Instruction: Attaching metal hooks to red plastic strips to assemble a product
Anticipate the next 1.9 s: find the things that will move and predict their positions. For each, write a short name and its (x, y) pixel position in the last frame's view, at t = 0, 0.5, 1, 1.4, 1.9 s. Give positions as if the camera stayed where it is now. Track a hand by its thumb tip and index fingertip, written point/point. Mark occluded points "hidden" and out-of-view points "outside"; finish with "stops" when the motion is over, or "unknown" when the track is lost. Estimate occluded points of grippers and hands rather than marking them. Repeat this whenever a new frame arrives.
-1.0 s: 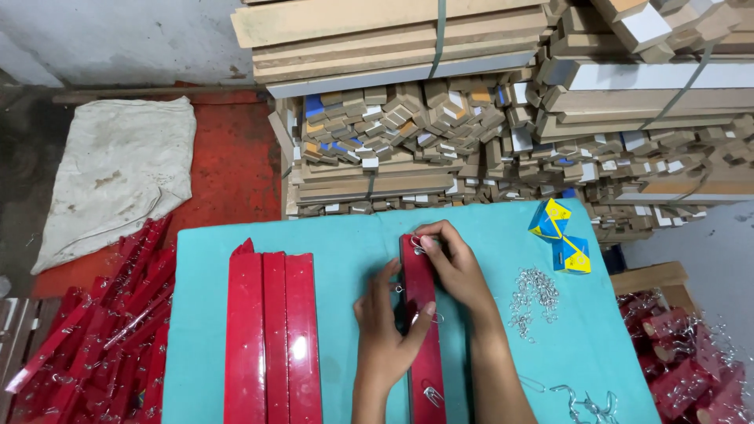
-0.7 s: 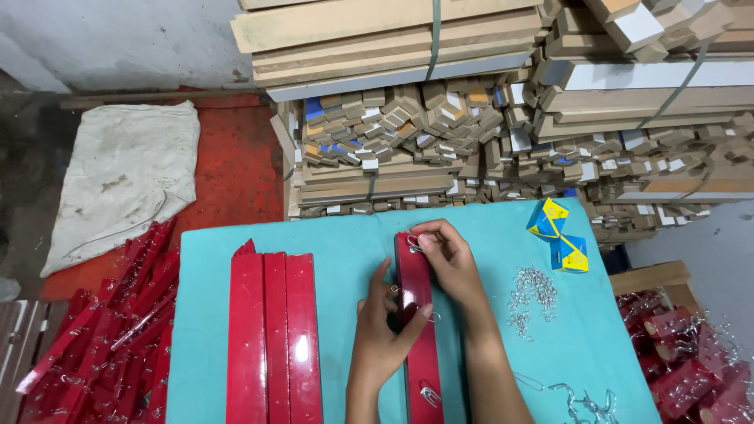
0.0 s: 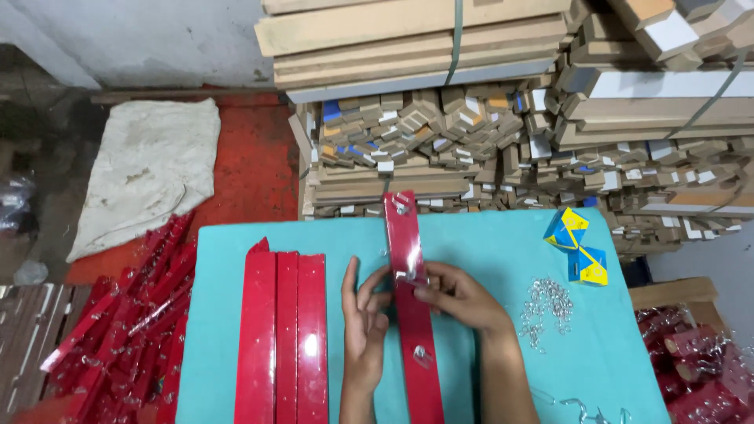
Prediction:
red strip with metal hooks: (415, 324) (426, 317) (422, 316) (443, 330) outside
left hand: (378, 317)/(354, 262) (421, 311)/(421, 295) (407, 299)/(405, 284) (426, 299)/(427, 289) outside/(729, 423)
right hand: (417, 292)/(402, 273) (428, 258)/(428, 264) (430, 395)/(430, 332) (439, 413)/(453, 362) outside

